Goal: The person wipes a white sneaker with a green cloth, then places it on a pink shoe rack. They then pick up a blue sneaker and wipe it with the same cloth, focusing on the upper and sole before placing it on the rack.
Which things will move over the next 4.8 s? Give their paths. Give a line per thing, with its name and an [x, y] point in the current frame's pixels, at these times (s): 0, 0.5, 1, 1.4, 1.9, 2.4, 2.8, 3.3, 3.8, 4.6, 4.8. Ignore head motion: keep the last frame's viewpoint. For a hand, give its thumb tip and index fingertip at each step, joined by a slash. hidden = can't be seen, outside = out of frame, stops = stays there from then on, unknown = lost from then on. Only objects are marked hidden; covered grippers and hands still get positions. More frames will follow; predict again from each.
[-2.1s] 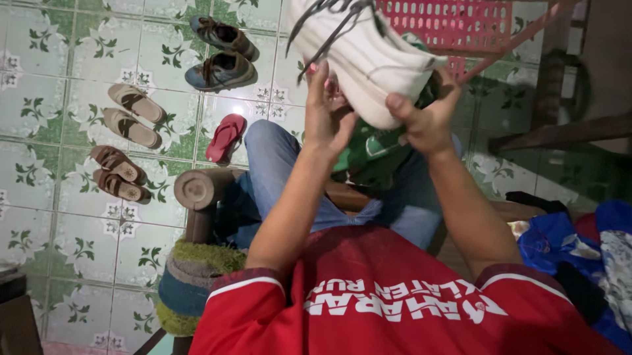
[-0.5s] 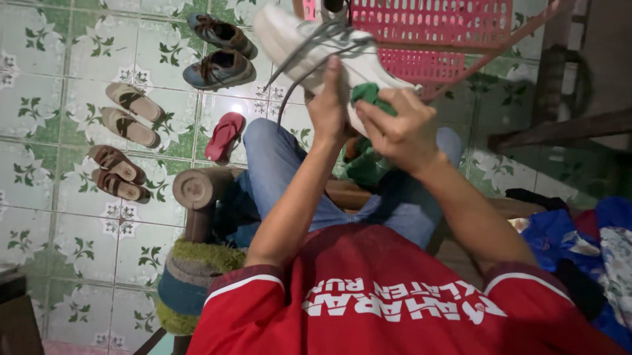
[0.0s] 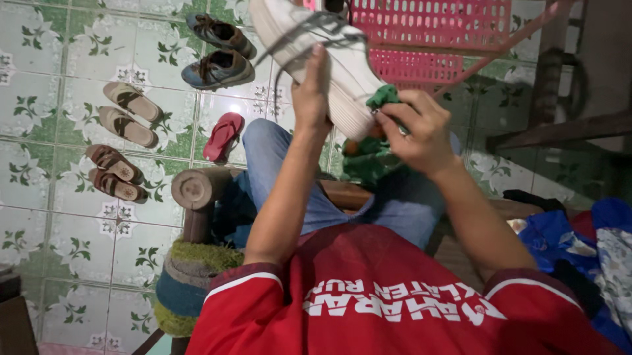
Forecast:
white sneaker with gray laces: [321, 61] [325, 60] [356, 81] [354, 95] [360, 108] [356, 102] [362, 111] [352, 98] [357, 113] [360, 110] [356, 105]
green cloth: [375, 138] [380, 143] [397, 147] [407, 121] [390, 129] [356, 144] [386, 131] [362, 143] [386, 96] [389, 121] [377, 118]
left hand: [318, 52]/[328, 49] [323, 54]/[331, 54] [364, 80]/[364, 72] [359, 88]/[356, 83] [362, 81]/[369, 102] [348, 81]/[354, 100] [357, 86]/[372, 93] [336, 78]/[348, 92] [351, 92]/[358, 106] [347, 94]/[364, 93] [343, 87]/[361, 90]
right hand: [381, 116]/[385, 110] [375, 120]/[380, 112] [385, 85]/[390, 79] [416, 82]/[421, 77] [373, 104]/[376, 95] [353, 156]/[351, 147] [375, 93]/[379, 89] [362, 142]/[363, 133] [386, 91]/[389, 86] [377, 96]/[384, 92] [366, 124]/[369, 116]

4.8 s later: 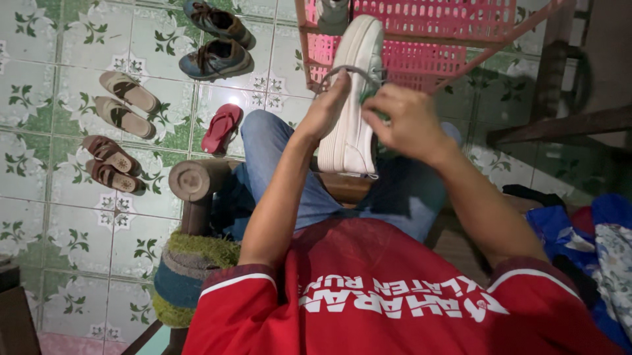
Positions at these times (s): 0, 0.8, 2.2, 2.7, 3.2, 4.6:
white sneaker with gray laces: [354, 99] [353, 94] [365, 97] [371, 101] [365, 95] [368, 110]
green cloth: [375, 110] [367, 133] [364, 91] [365, 95] [352, 124] [396, 110]
left hand: [341, 80]/[359, 83] [336, 72]/[355, 69] [350, 63]/[375, 77] [354, 69]/[383, 84] [347, 68]/[357, 72] [357, 81]/[364, 100]
right hand: [364, 117]/[367, 109] [363, 150]/[363, 144] [362, 101]/[363, 94] [367, 99]/[368, 93] [359, 139]/[358, 131] [390, 92]/[394, 83]

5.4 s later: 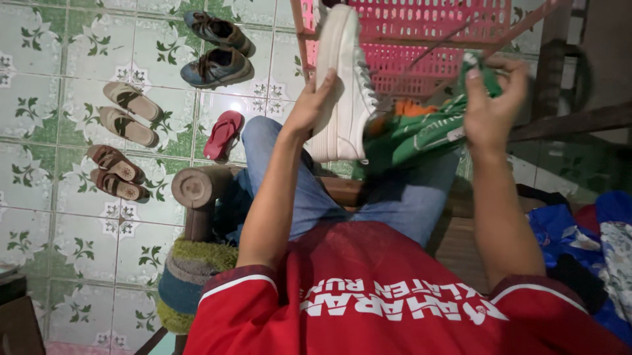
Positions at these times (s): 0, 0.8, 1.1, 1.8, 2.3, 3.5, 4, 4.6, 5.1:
white sneaker with gray laces: [342, 87] [369, 122] [360, 115] [375, 116] [372, 113] [384, 113] [374, 110] [372, 116] [374, 124]
green cloth: [433, 123] [414, 89] [363, 114] [422, 71] [390, 95] [433, 86] [376, 101] [383, 91] [423, 97]
left hand: [330, 75]/[338, 76] [358, 110]/[368, 102] [352, 98]/[362, 93] [375, 118]/[360, 81] [375, 130]/[356, 78] [386, 134]/[369, 77] [381, 125]/[364, 80] [383, 126]/[363, 86] [370, 137]/[373, 105]
right hand: [468, 74]/[481, 65] [406, 64]/[411, 63] [361, 134]/[364, 126] [424, 51]/[425, 47] [379, 113]/[379, 104] [434, 53]/[434, 52] [378, 129]/[372, 116] [384, 117]/[378, 106] [425, 68]/[427, 63]

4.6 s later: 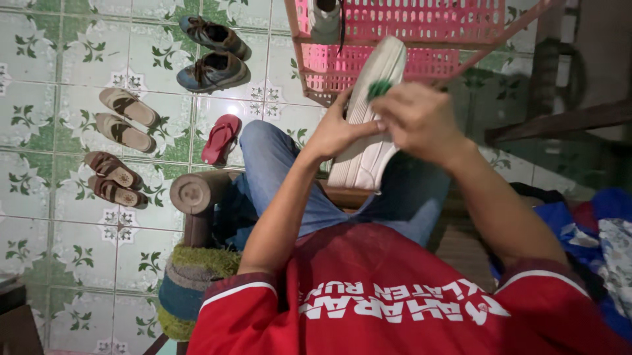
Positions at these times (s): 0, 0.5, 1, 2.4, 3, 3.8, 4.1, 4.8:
white sneaker with gray laces: [369, 116] [372, 124] [373, 120] [364, 125] [363, 133] [369, 134] [371, 132] [376, 128]
green cloth: [380, 92] [420, 97] [420, 82] [399, 88] [383, 83] [421, 95] stops
left hand: [381, 127]/[360, 86] [368, 138]/[370, 105] [357, 90]/[384, 88] [334, 76]/[379, 83] [345, 84]/[382, 97] [350, 94]/[379, 100] [359, 98]/[387, 92] [372, 104]/[379, 93]
right hand: [381, 118]/[376, 107] [422, 68]/[425, 62] [419, 64]/[420, 47] [394, 102]/[391, 88] [381, 107]/[376, 91] [419, 75]/[419, 62] [420, 76]/[423, 62] [425, 77]/[430, 72]

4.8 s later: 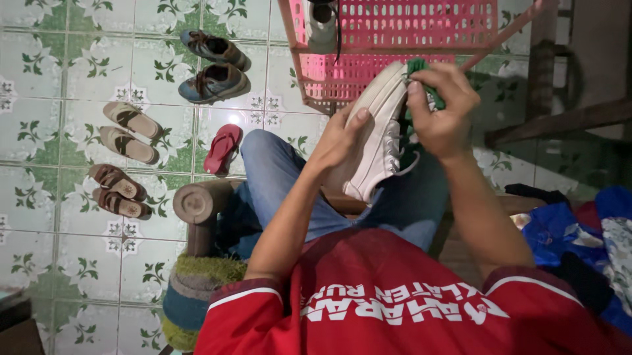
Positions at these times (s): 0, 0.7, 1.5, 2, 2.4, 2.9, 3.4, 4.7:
white sneaker with gray laces: [371, 135] [367, 136] [388, 132] [384, 134] [380, 140] [379, 137] [376, 142] [363, 151]
green cloth: [413, 99] [395, 104] [431, 118] [419, 111] [413, 105] [404, 102] [413, 95] [403, 101]
left hand: [366, 111]/[373, 101] [364, 111]/[370, 104] [375, 132]/[380, 92] [382, 125]/[374, 93] [373, 120]/[383, 99] [370, 105]/[375, 125] [364, 111]/[369, 132] [331, 101]/[385, 109]
right hand: [415, 85]/[419, 79] [382, 122]/[384, 111] [437, 81]/[429, 80] [408, 102]/[412, 95] [407, 103]/[412, 94] [397, 118]/[401, 110] [406, 106]/[411, 98] [392, 91]/[394, 78]

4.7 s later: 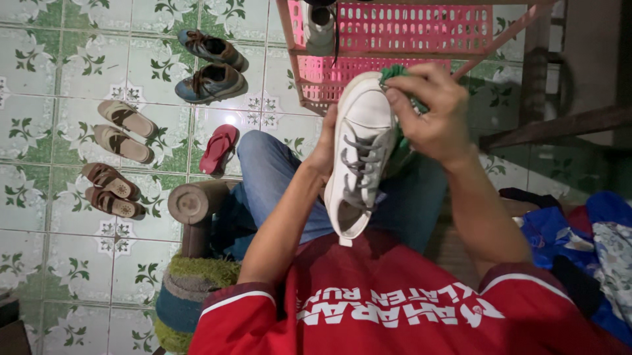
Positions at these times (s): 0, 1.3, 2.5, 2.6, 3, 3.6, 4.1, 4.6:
white sneaker with gray laces: [359, 153] [334, 147] [340, 129] [337, 129] [339, 133] [342, 139] [349, 140] [355, 138]
green cloth: [401, 104] [371, 127] [363, 103] [358, 111] [373, 99] [361, 102] [368, 108] [358, 108]
left hand: [329, 103]/[383, 112] [351, 133]/[370, 149] [311, 82]/[358, 83] [308, 87]/[350, 83] [308, 92]/[359, 94] [312, 90]/[363, 95] [327, 93]/[368, 103] [335, 93]/[368, 101]
right hand: [390, 93]/[393, 81] [373, 146]/[370, 137] [358, 119]/[357, 105] [352, 129]/[349, 117] [370, 111]/[368, 98] [362, 122]/[352, 107] [361, 111]/[357, 103] [363, 124]/[359, 115]

